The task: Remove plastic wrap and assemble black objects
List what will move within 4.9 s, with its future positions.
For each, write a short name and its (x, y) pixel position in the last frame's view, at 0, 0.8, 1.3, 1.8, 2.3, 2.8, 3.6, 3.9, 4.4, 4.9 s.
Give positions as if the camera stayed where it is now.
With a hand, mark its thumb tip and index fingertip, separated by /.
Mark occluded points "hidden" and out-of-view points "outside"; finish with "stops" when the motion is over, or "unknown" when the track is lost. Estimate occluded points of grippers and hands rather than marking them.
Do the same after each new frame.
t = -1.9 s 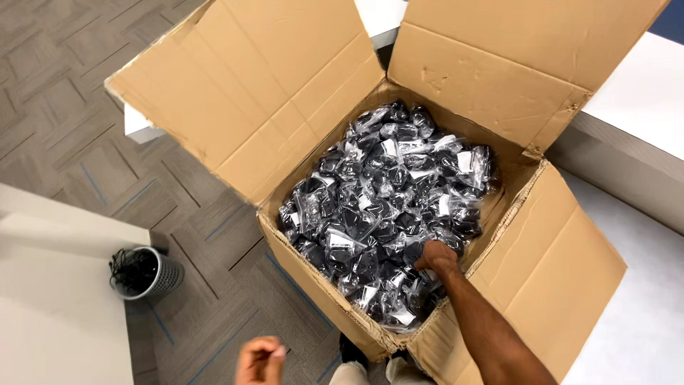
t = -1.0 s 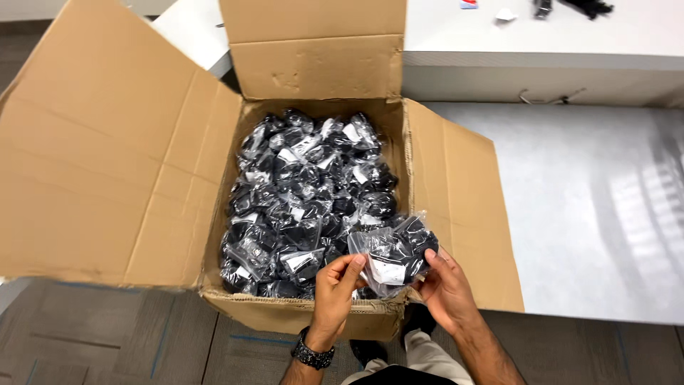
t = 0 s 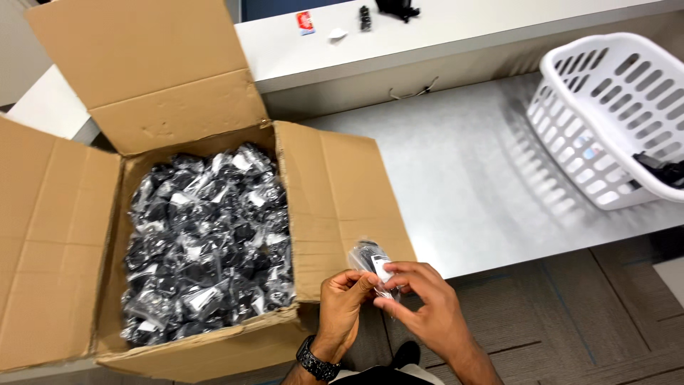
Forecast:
clear plastic bag: (372, 267) (508, 239) (527, 188) (515, 164) (528, 150) (559, 157) (561, 161) (567, 164) (556, 165) (528, 168)
black head strap mount: (369, 257) (507, 230) (526, 182) (515, 159) (526, 145) (555, 153) (557, 156) (564, 157) (557, 166) (521, 169)
white paper slip: (383, 269) (519, 252) (535, 200) (521, 174) (538, 155) (568, 160) (568, 163) (564, 160) (556, 156) (534, 163)
left hand: (375, 276)/(376, 278) (518, 271)/(503, 265) (535, 214)/(524, 211) (520, 182)/(511, 184) (534, 163)/(532, 169) (567, 170)/(565, 174) (575, 172)/(566, 179) (574, 167)/(567, 173) (545, 173)/(539, 178) (485, 172)/(491, 177)
right hand: (380, 300)/(384, 284) (528, 276)/(525, 276) (535, 219)/(536, 222) (520, 189)/(522, 191) (537, 174)/(539, 167) (578, 174)/(573, 176) (580, 177)/(578, 175) (577, 169)/(575, 175) (567, 151)/(570, 155) (570, 143)/(569, 149)

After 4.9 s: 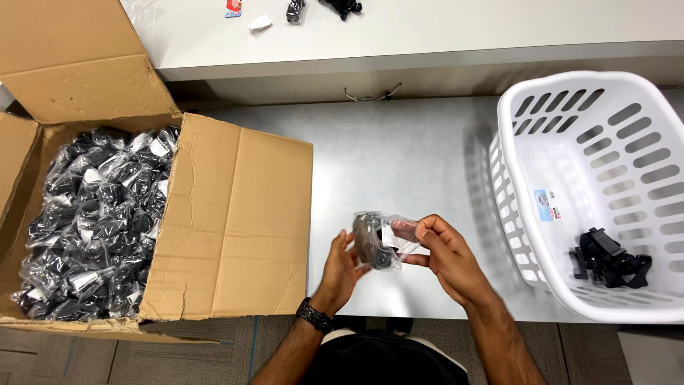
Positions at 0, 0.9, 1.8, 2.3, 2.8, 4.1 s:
clear plastic bag: (382, 241) (403, 239) (389, 232) (392, 228) (387, 236) (351, 220)
black head strap mount: (373, 241) (402, 238) (386, 231) (389, 227) (384, 234) (436, 224)
small plastic-wrapped black clip: hidden hidden (407, 234) (411, 240) (404, 247) (452, 244)
left hand: (345, 230)/(362, 232) (395, 232)/(395, 229) (375, 211)/(375, 213) (364, 204)/(370, 206) (367, 208)/(366, 213) (322, 217)/(327, 219)
right hand: (418, 230)/(416, 237) (426, 230)/(403, 229) (402, 238)/(395, 236) (414, 230)/(404, 229) (393, 243)/(391, 237) (443, 235)/(443, 233)

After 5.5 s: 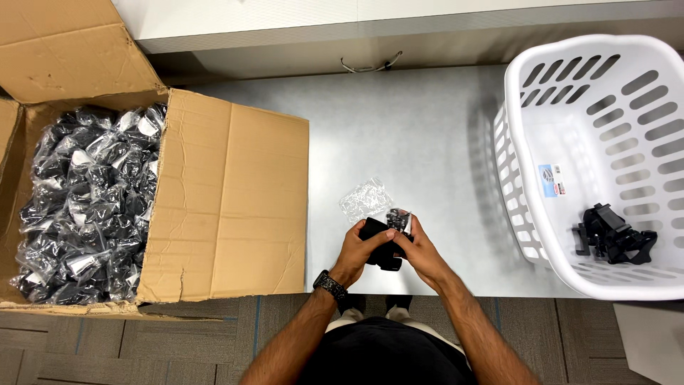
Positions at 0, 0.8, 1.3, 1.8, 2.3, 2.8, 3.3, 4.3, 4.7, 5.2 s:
black head strap mount: (381, 243) (359, 235) (346, 249) (359, 248) (373, 245) (386, 248) (378, 238) (370, 227) (370, 227) (374, 232)
small plastic-wrapped black clip: (397, 220) (368, 216) (360, 231) (374, 232) (383, 226) (387, 225) (390, 233) stops
black thumb screw: hidden (403, 229) (417, 227) (405, 235) (420, 227) stops
black mount connector arm: hidden hidden hidden (411, 236) hidden hidden hidden (430, 227) (433, 230) (411, 232)
left hand: (397, 233)/(387, 230) (374, 220)/(365, 220) (355, 234)/(354, 233) (365, 233)/(368, 233) (385, 231)/(380, 234) (399, 238)/(389, 239) (379, 222)/(384, 222) (352, 223)/(354, 207) (351, 233)/(346, 203) (365, 247)/(375, 207)
right hand: (389, 231)/(392, 212) (404, 223)/(400, 216) (412, 224)/(416, 211) (411, 219)/(397, 217) (417, 231)/(413, 223) (421, 233)/(420, 221) (421, 245)/(409, 231) (408, 235)/(422, 222) (409, 242)/(422, 231) (383, 231)/(393, 218)

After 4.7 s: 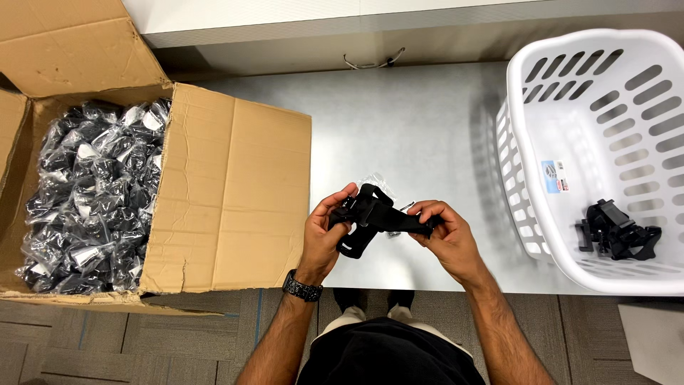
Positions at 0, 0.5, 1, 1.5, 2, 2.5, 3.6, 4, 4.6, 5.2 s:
black head strap mount: (371, 218) (375, 222) (377, 223) (377, 227) (360, 205) (352, 205) (378, 226) (389, 221) (380, 204) (382, 208)
black mount connector arm: (434, 221) (412, 222) (413, 225) (416, 230) (407, 216) (383, 213) (405, 194) (419, 185) (398, 190) (399, 200)
left hand: (352, 225)/(348, 194) (366, 237)/(376, 196) (379, 237)/(377, 218) (374, 232)/(381, 222) (362, 212)/(366, 199) (355, 214)/(359, 198) (375, 244)/(379, 194) (393, 242)/(401, 194) (397, 220)/(384, 178) (391, 205)/(383, 192)
right hand: (410, 233)/(423, 222) (384, 222)/(394, 209) (390, 221)/(396, 211) (398, 230)/(395, 214) (398, 223)/(408, 196) (382, 221)/(389, 193) (410, 196)/(408, 183) (422, 186)/(418, 171) (406, 204)/(406, 195) (406, 204)/(401, 207)

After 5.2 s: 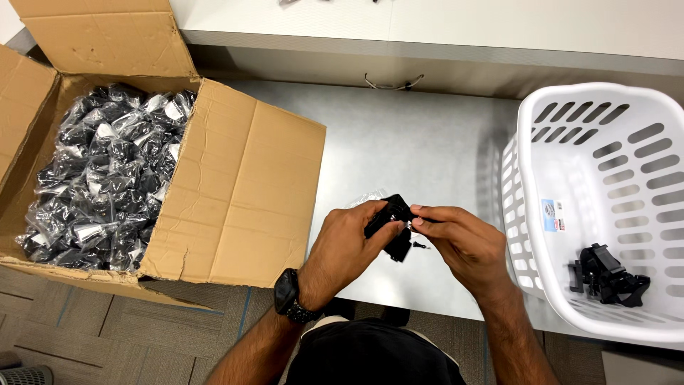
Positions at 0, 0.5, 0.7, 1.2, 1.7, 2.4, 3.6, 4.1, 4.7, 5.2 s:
black head strap mount: (392, 225) (385, 213) (386, 210) (384, 207) (384, 206) (387, 237) (375, 253) (374, 253) (389, 247) (391, 244)
black mount connector arm: (410, 219) (409, 218) (410, 218) (408, 219) (409, 217) (404, 205) (395, 212) (394, 213) (418, 214) (413, 214)
left hand: (401, 223)/(394, 209) (401, 228)/(395, 208) (405, 227)/(395, 206) (408, 224)/(394, 204) (405, 223)/(396, 201) (387, 231)/(400, 197) (383, 218)/(398, 216) (383, 219)/(400, 217) (369, 239)/(401, 211) (388, 233)/(404, 214)
right hand: (417, 224)/(412, 226) (421, 228)/(417, 234) (423, 229)/(418, 235) (420, 224)/(417, 234) (418, 219)/(415, 229) (409, 192)/(411, 182) (396, 243)/(394, 193) (396, 241)/(395, 193) (396, 241)/(414, 195) (403, 236)/(415, 192)

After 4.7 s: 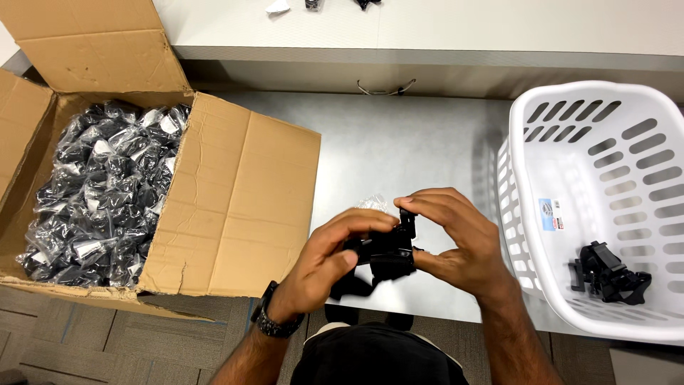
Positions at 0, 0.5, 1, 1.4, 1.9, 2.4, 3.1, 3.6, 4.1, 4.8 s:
black head strap mount: (379, 257) (382, 253) (392, 245) (393, 250) (392, 254) (391, 254) (356, 239) (362, 243) (339, 233) (385, 233)
black thumb screw: (417, 250) (417, 250) (417, 250) (417, 250) (417, 250) (417, 250) (417, 250) (418, 250) (420, 243) (440, 231)
black mount connector arm: (407, 222) (403, 223) (415, 212) (412, 215) (409, 223) (405, 227) (365, 209) (365, 212) (341, 198) (392, 195)
left hand: (358, 250)/(390, 220) (379, 242)/(393, 223) (386, 224)/(408, 217) (376, 227)/(408, 220) (378, 229)/(406, 229) (369, 248)/(396, 233) (347, 227)/(361, 224) (346, 246)/(362, 231) (333, 228)/(340, 217) (390, 220)/(387, 218)
right hand: (388, 249)/(402, 204) (394, 244)/(404, 201) (405, 242)/(423, 193) (402, 241)/(418, 199) (400, 245)/(414, 205) (402, 255)/(407, 213) (438, 203)/(444, 179) (426, 260)/(419, 252) (423, 250)/(425, 242) (432, 239)/(449, 223)

